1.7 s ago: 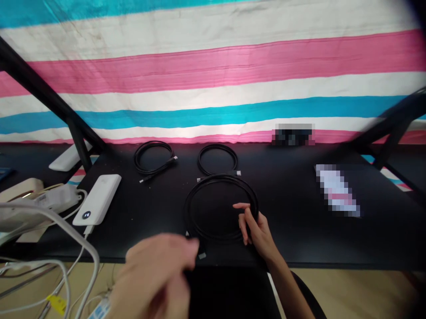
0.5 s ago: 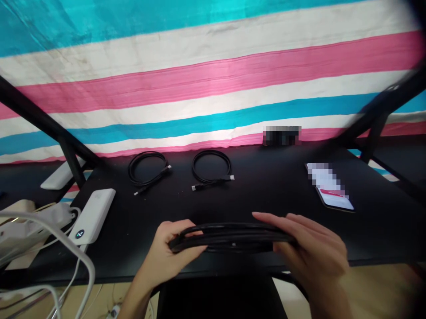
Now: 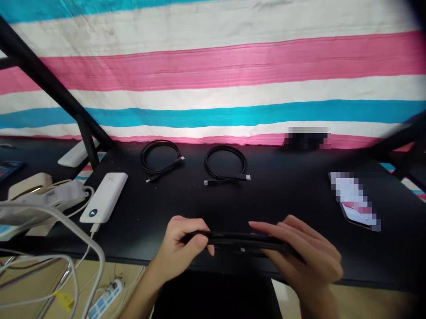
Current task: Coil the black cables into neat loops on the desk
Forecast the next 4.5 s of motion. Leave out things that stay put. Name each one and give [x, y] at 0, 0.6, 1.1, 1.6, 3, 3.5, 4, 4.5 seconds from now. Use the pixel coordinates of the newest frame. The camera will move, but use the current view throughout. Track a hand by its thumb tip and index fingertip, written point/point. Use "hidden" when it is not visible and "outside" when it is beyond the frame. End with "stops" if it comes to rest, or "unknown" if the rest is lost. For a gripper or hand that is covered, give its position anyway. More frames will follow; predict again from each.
large coiled black cable: [240, 242] [229, 235] [216, 209] [221, 211] [228, 232] [220, 244] [212, 239] [206, 240]
left hand: [205, 233]/[213, 253] [181, 220]/[189, 230] [166, 198]/[174, 228] [189, 201]/[188, 218] [192, 223]/[198, 213] [176, 238]/[190, 225] [180, 232]/[177, 226] [166, 235]/[171, 230]
right hand: [257, 233]/[249, 220] [248, 231]/[246, 230] [232, 222]/[227, 241] [245, 220]/[236, 217] [259, 235]/[253, 237] [246, 238]/[241, 235] [240, 244]/[238, 231] [240, 259]/[241, 252]

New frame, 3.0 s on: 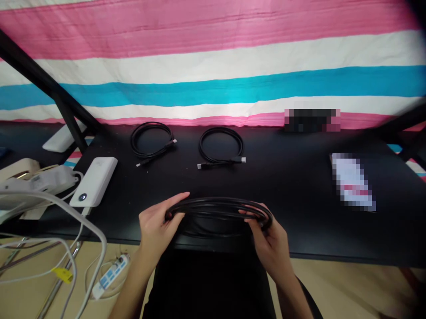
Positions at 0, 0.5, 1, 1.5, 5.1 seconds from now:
large coiled black cable: [218, 214] [211, 224] [204, 219] [197, 219] [186, 200]
left hand: [181, 206]/[187, 195] [164, 220]/[177, 207] [167, 214]/[164, 209] [150, 217]/[158, 212] [196, 246]/[194, 232]
right hand: [249, 216]/[243, 218] [236, 219]/[231, 216] [230, 224]/[229, 212] [229, 238]/[231, 232] unknown

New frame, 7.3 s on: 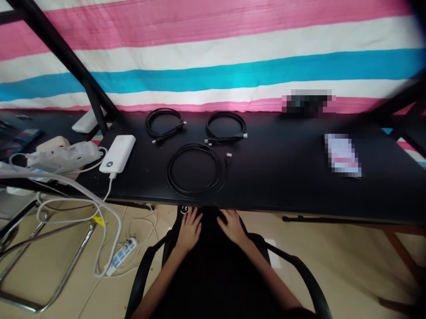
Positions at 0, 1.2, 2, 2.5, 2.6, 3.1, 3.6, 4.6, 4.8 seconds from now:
large coiled black cable: [196, 169] [200, 175] [212, 160] [231, 165] [232, 168] [246, 185] [271, 172] [221, 156] [224, 154]
left hand: [200, 224]/[203, 214] [177, 163]/[176, 160] [194, 140]/[194, 129] [222, 158]/[220, 159] [219, 157]/[213, 171] [238, 183]/[215, 199] unknown
right hand: [222, 217]/[218, 208] [223, 178]/[228, 164] [232, 165]/[232, 160] [261, 159]/[253, 158] [269, 162]/[260, 158] [273, 172]/[268, 175] [288, 155]/[287, 168] [249, 159]/[242, 160] [246, 160]/[243, 157]

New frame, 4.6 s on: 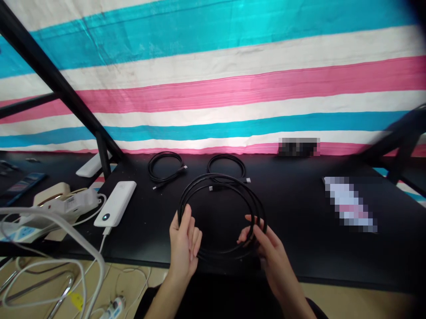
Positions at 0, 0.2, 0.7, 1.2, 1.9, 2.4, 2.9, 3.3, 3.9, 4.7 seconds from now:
large coiled black cable: [222, 215] [226, 214] [233, 224] [245, 237] [240, 243] [235, 242] [247, 229] [219, 223] [218, 215] [228, 220]
left hand: [191, 204]/[190, 220] [196, 205]/[191, 201] [201, 208]/[201, 196] [208, 214]/[213, 218] [202, 208]/[197, 242] [213, 217]/[208, 213] [218, 222]/[219, 219] [188, 211]/[193, 210] [186, 214]/[198, 217] [221, 239]/[227, 242]
right hand: [251, 223]/[244, 218] [249, 224]/[245, 214] [259, 222]/[262, 207] [270, 228]/[275, 205] [266, 226]/[268, 215] [265, 222]/[265, 211] [289, 215]/[282, 207] [242, 223]/[238, 217] [225, 235]/[227, 222] [234, 233]/[224, 237]

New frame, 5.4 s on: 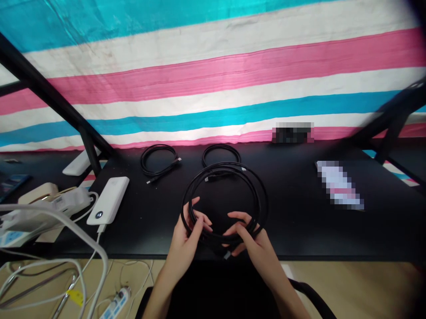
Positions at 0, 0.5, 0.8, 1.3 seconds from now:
large coiled black cable: [224, 205] [234, 214] [229, 225] [230, 234]
left hand: [205, 216]/[200, 200] [199, 212]/[197, 207] [209, 241]/[200, 216] [177, 237]/[197, 245]
right hand: [234, 220]/[228, 216] [244, 216]/[238, 213] [242, 215]/[238, 211] [239, 215]/[236, 212]

